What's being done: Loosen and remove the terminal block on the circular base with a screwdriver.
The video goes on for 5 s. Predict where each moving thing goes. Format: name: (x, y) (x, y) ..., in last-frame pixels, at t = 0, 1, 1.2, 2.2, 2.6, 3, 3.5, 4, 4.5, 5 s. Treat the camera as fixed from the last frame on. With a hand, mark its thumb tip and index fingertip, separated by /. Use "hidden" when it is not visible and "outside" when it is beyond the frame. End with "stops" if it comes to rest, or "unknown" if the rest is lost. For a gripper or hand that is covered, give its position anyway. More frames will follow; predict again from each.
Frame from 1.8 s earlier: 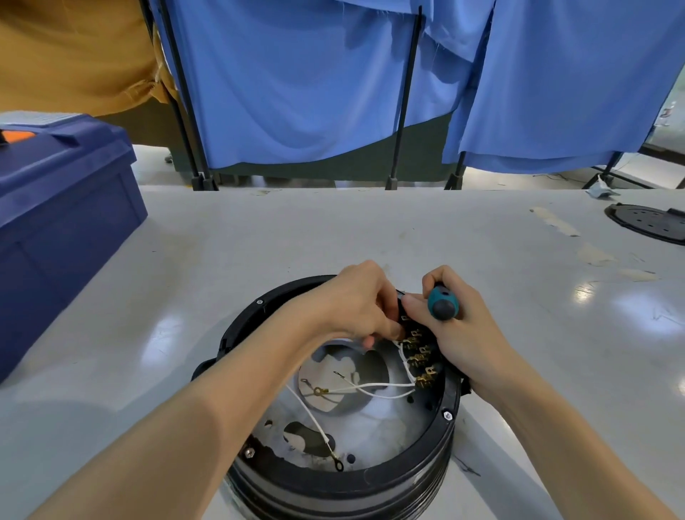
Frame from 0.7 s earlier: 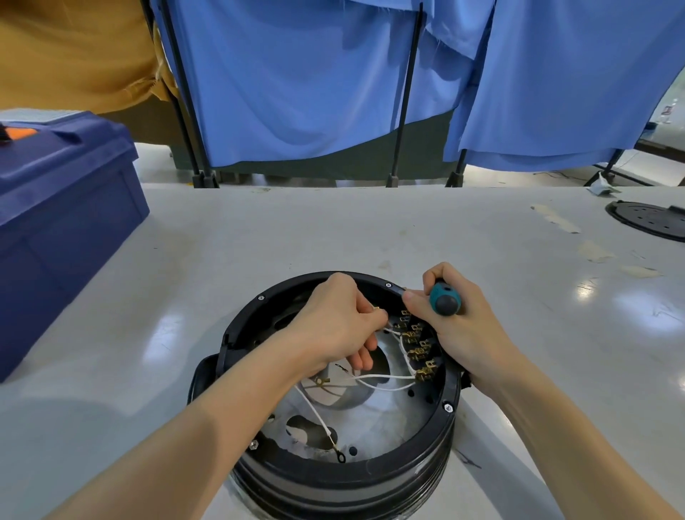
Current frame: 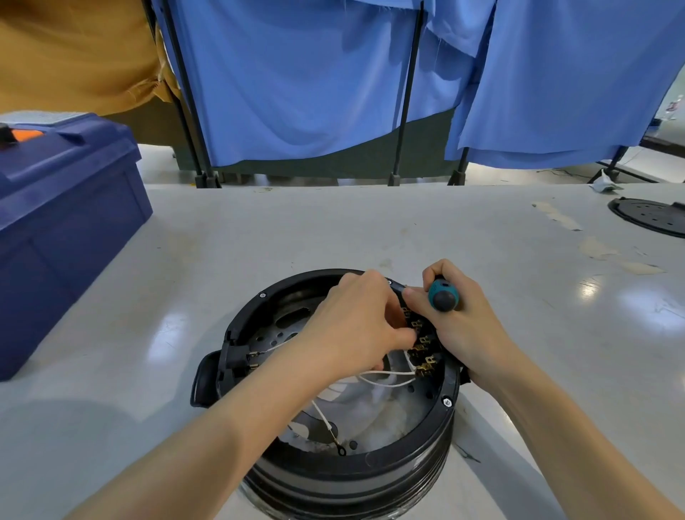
black circular base: (340, 390) (335, 388) (333, 389) (334, 375) (335, 387) stops
teal-handled screwdriver: (442, 293) (445, 294) (445, 294) (447, 289) (457, 286) (466, 278) (490, 270) (492, 279) (485, 278) (431, 293)
short white wire with brass connectors: (387, 372) (387, 372) (387, 372) (372, 355) (390, 310) (384, 290) (398, 283) (430, 287) (438, 298) (438, 298)
long white wire with four brass connectors: (409, 360) (409, 362) (407, 363) (397, 339) (397, 339) (397, 339) (397, 339) (397, 339) (399, 343) (401, 349)
left hand: (411, 331)/(405, 328) (403, 339)/(394, 341) (404, 338)/(388, 339) (386, 325)/(377, 325) (393, 278)/(387, 281) (378, 270)/(382, 257) (379, 279)/(377, 278) (366, 277)/(369, 267) (379, 319)/(392, 305) (392, 316)/(390, 325)
right hand: (405, 286)/(426, 291) (399, 297)/(429, 292) (399, 294)/(428, 290) (397, 290)/(429, 286) (421, 257)/(434, 280) (409, 283)/(448, 272) (426, 267)/(470, 260) (459, 274)/(485, 275) (469, 254)/(480, 274) (395, 301)/(418, 286)

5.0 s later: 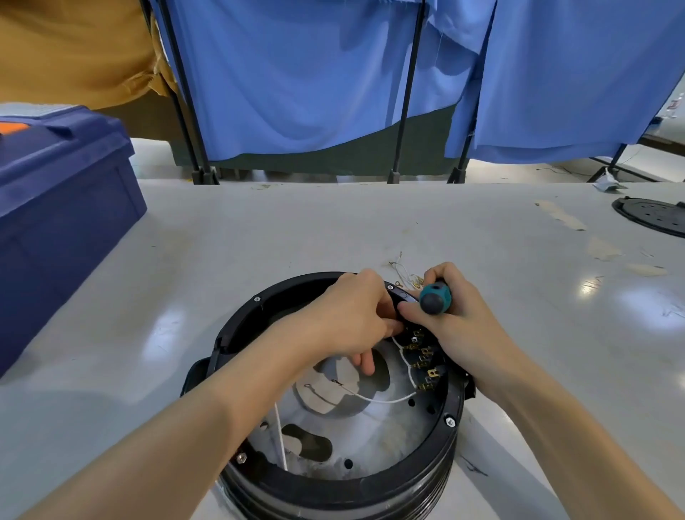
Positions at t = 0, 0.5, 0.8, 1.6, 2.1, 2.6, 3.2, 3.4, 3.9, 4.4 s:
black circular base: (335, 395) (336, 397) (335, 395) (334, 397) (339, 387) (338, 387) (337, 381) stops
teal-handled screwdriver: (436, 297) (436, 298) (440, 299) (444, 300) (443, 292) (444, 293) (506, 269) (513, 264) (548, 248) (542, 254)
long white wire with four brass connectors: (405, 357) (406, 362) (407, 364) (407, 366) (389, 374) (399, 338) (421, 269) (432, 271) (443, 251) (437, 263)
left hand: (395, 321)/(393, 330) (396, 338)/(392, 334) (394, 342)/(389, 338) (391, 345)/(385, 343) (371, 363)/(357, 370) (381, 324)/(368, 338) (405, 257)/(393, 281) (398, 257)/(409, 280) (331, 264)/(338, 252) (347, 271)/(356, 283)
right hand: (398, 305)/(422, 290) (395, 303)/(424, 292) (398, 304)/(425, 292) (398, 303)/(426, 293) (398, 297)/(428, 289) (396, 291)/(431, 292) (437, 263)/(481, 260) (442, 266)/(490, 256) (472, 248)/(511, 242) (470, 256)/(513, 248)

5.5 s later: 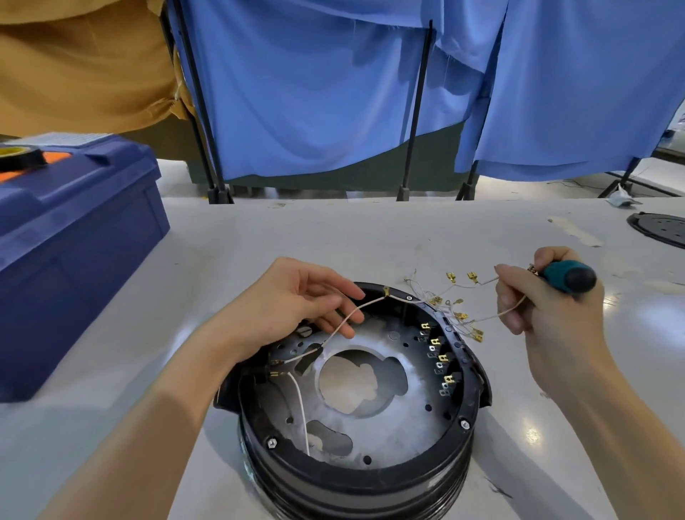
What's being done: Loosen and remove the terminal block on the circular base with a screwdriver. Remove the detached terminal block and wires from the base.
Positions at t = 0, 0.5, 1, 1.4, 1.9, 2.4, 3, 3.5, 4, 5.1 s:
black circular base: (359, 398) (359, 398) (359, 398) (361, 399) (364, 397) (362, 400) (357, 404) (352, 408) (348, 409) (352, 405)
teal-handled screwdriver: (563, 276) (571, 276) (548, 278) (528, 277) (440, 292) (442, 295) (367, 313) (360, 312) (373, 309) (452, 286)
long white wire with four brass connectors: (462, 284) (470, 283) (463, 295) (467, 295) (378, 309) (378, 312) (486, 316) (478, 326) (474, 326) (390, 315)
left hand: (335, 301)/(357, 302) (326, 329)/(341, 345) (346, 318)/(336, 328) (346, 319)/(341, 324) (347, 362)/(342, 332) (340, 340)/(318, 348) (338, 346)/(318, 348) (323, 346)/(311, 355) (317, 345)/(304, 352) (318, 339)/(300, 349)
right hand: (499, 268)/(541, 267) (511, 266)/(551, 265) (495, 282)/(526, 282) (487, 261)/(488, 265) (415, 291)/(414, 276) (422, 302)/(421, 282) (341, 324)/(352, 293) (343, 339)/(343, 304) (341, 336)/(357, 302) (426, 273)/(426, 275)

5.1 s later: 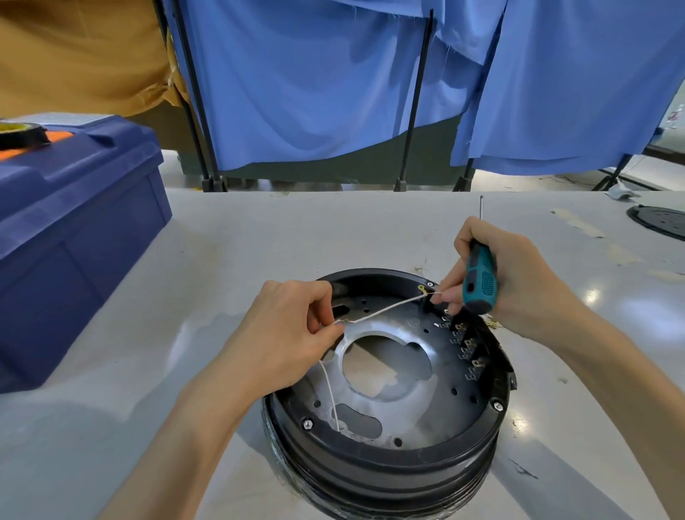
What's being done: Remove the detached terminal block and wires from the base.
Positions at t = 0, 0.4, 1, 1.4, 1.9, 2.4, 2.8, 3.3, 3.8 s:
teal-handled screwdriver: (479, 269) (499, 263) (477, 275) (530, 264) (525, 281) (553, 265) (544, 268) (563, 264) (538, 259)
long white wire with four brass connectors: (417, 298) (426, 297) (417, 298) (473, 266) (463, 262) (475, 252) (469, 247) (473, 244) (464, 238)
left hand: (342, 323)/(326, 332) (336, 330)/(325, 336) (388, 304)/(389, 316) (366, 275)/(366, 286) (344, 270)/(347, 284) (374, 279)/(354, 276) (522, 338)/(485, 287) (515, 339)/(483, 299) (479, 256)/(473, 289)
right hand: (453, 256)/(452, 258) (472, 266)/(486, 255) (440, 277)/(446, 266) (493, 251)/(523, 259) (481, 289)/(515, 276) (503, 267)/(538, 263) (494, 268)/(531, 268) (521, 243)/(544, 255) (508, 232)/(522, 249)

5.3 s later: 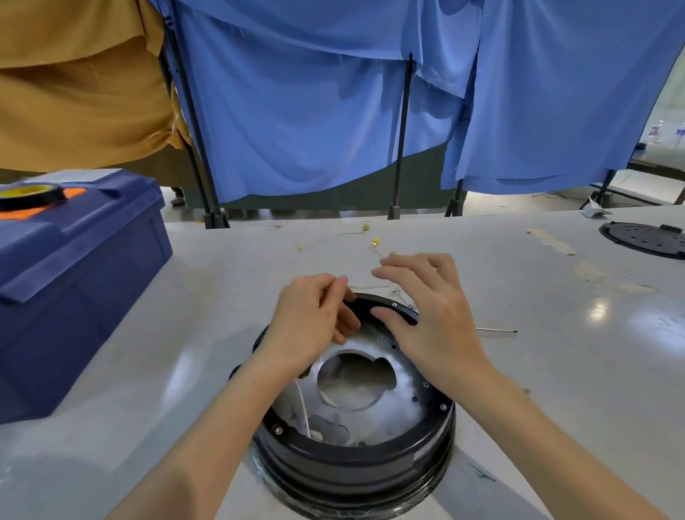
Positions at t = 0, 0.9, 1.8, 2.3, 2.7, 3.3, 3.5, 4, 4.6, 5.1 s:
black circular base: (355, 401) (376, 406) (377, 411) (380, 410) (369, 404) stops
long white wire with four brass connectors: (370, 238) (337, 284) (335, 303) (345, 304) (395, 301) (398, 290) (392, 273) (330, 230) (412, 220) (379, 280)
left hand: (343, 276)/(354, 299) (299, 310)/(308, 313) (300, 331)/(313, 318) (297, 331)/(311, 314) (294, 324)/(311, 313) (312, 310)/(311, 288) (336, 266)/(355, 291) (352, 260)/(355, 263) (359, 244)/(346, 228) (327, 285)/(332, 283)
right hand: (378, 309)/(378, 279) (343, 340)/(325, 329) (306, 364)/(324, 368) (322, 366)/(328, 379) (364, 351)/(369, 369) (339, 334)/(339, 353) (333, 335)/(324, 346) (351, 294)/(344, 272) (426, 225)/(416, 227) (420, 260)/(410, 251)

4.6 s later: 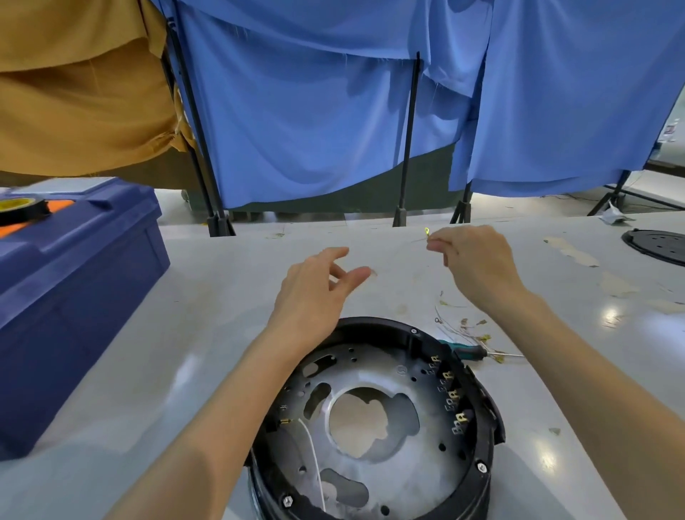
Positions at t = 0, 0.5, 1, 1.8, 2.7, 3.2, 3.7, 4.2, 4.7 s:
black circular base: (374, 431) (374, 431) (376, 442) (376, 441) (381, 442) (379, 442) (383, 441) stops
long white wire with four brass connectors: (426, 236) (389, 298) stops
white wire with ring terminal: (315, 456) (315, 456) (310, 461) (286, 428) (339, 429) (296, 426) (314, 424) stops
left hand: (367, 264)/(353, 245) (332, 308)/(337, 305) (301, 343)/(315, 324) (291, 361)/(313, 323) (283, 361)/(310, 323) (299, 359)/(311, 321) (293, 375)/(301, 325) (274, 382)/(302, 325) (275, 383)/(304, 325)
right hand: (441, 240)/(429, 242) (432, 276)/(421, 266) (288, 422)/(301, 422) (296, 412)/(294, 441) (317, 414)/(324, 428) (306, 421)/(308, 447) (326, 418)/(332, 451) (350, 414)/(341, 444) (362, 419)/(351, 444)

